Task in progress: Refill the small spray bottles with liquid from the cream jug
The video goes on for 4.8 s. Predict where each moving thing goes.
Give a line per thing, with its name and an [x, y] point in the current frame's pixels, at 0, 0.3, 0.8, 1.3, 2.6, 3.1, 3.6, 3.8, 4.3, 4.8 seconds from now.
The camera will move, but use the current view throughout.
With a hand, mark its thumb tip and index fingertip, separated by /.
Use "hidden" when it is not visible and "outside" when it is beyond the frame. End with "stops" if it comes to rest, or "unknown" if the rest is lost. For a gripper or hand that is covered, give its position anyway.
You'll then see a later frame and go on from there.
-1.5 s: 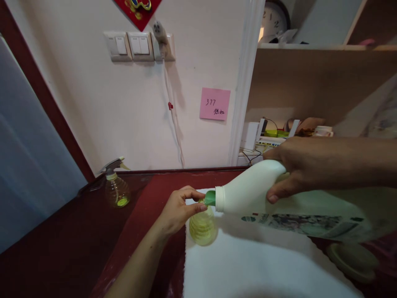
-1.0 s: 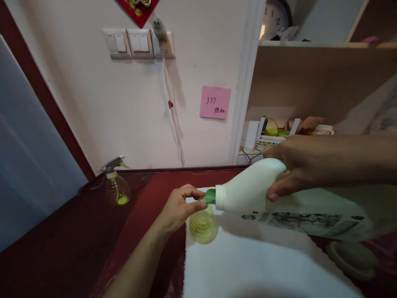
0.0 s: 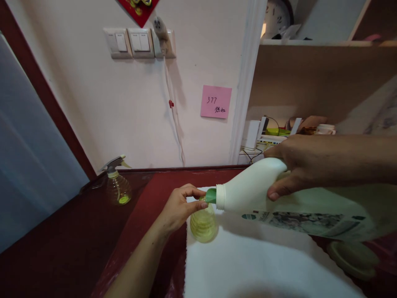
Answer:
right hand: [266, 196]/[273, 181] [268, 195]/[271, 180] [269, 194]/[269, 178] [268, 195]/[269, 179] [267, 194]/[274, 181] [267, 194]/[271, 179] [267, 193]/[272, 179] [267, 194]/[270, 178] [270, 200]/[276, 186] [274, 186]/[278, 177]

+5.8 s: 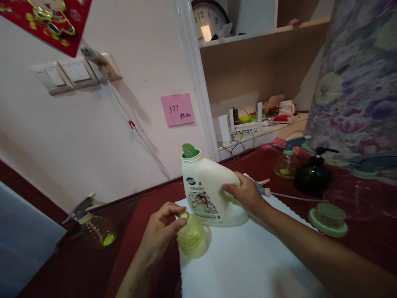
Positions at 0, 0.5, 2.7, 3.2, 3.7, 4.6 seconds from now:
ribbed yellow bottle: [192, 236] [193, 236] hidden hidden [195, 239] [197, 242]
grey and pink trigger spray head: [261, 187] [261, 187] [261, 187] [261, 187] [258, 188] [266, 128]
right hand: [221, 185]/[225, 182] [241, 190]/[240, 183] [360, 228]/[362, 216] [349, 210]/[343, 207] [259, 194]/[259, 187] [274, 144]/[289, 119]

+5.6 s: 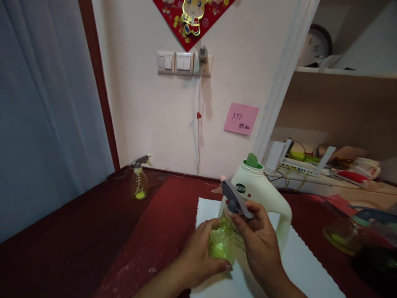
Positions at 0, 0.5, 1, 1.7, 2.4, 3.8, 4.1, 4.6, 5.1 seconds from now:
ribbed yellow bottle: [221, 241] [222, 242] [222, 244] [221, 244] [221, 233] [223, 236] [223, 235] [225, 235] [230, 236]
grey and pink trigger spray head: [233, 199] [229, 209] [226, 209] [224, 207] [221, 201] stops
left hand: [230, 270]/[223, 221] [230, 270]/[225, 224] [232, 272]/[225, 222] [235, 264]/[223, 216] [229, 217]/[224, 211] [228, 220]/[223, 216] [226, 219]/[222, 213] [227, 217]/[227, 209] [227, 220]/[226, 212]
right hand: [234, 212]/[240, 208] [230, 223]/[236, 218] [229, 225]/[237, 223] [228, 225]/[230, 217] [212, 246]/[220, 217] [214, 248]/[227, 206] [215, 249]/[224, 207] [217, 248]/[228, 208] [224, 234]/[228, 206]

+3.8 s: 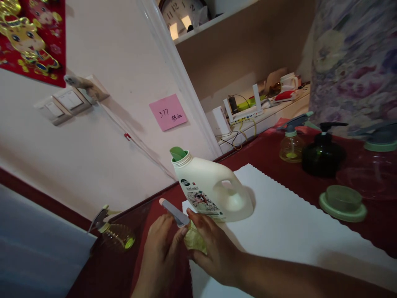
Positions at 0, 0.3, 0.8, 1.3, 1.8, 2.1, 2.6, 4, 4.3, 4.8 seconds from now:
cream detergent jug: [210, 189] [210, 189] [210, 189] [210, 189] [210, 189] [210, 189] [210, 189] [218, 176] stops
left hand: [186, 226]/[186, 223] [185, 225]/[186, 219] [184, 225]/[187, 213] [186, 226]/[188, 216] [188, 220]/[185, 216] [189, 219]/[181, 218] [187, 226]/[182, 217] [185, 226]/[182, 214] [184, 228]/[183, 215] [183, 227]/[184, 217]
right hand: [195, 254]/[185, 211] [196, 254]/[184, 213] [196, 253]/[184, 214] [191, 240]/[184, 211] [191, 240]/[183, 213] [191, 240]/[184, 213] [190, 240]/[181, 216] [224, 156]/[230, 156] [211, 202]/[212, 205] [181, 224]/[175, 220]

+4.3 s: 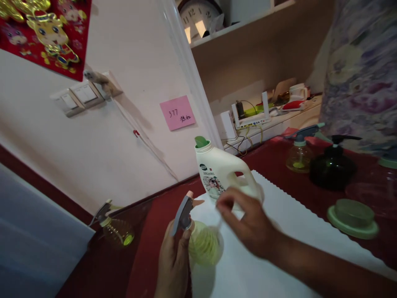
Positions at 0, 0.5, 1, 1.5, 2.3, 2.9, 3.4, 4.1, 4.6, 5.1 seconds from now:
grey and pink trigger spray head: [184, 214] [184, 213] [181, 217] [183, 218] [179, 222] [178, 222] [175, 219] [180, 222] stops
left hand: [189, 229]/[187, 216] [188, 227]/[188, 218] [192, 221]/[183, 218] [188, 223]/[181, 217] [187, 230]/[178, 223] [189, 231]/[180, 227] [184, 231]/[183, 231] unknown
right hand: [220, 205]/[220, 208] [187, 225]/[180, 220] [185, 229]/[180, 221] [190, 233]/[186, 217] [190, 233]/[185, 221] [190, 230]/[185, 220] [191, 229]/[184, 218] [185, 222]/[179, 227] [187, 228]/[189, 223] [182, 238]/[182, 230]

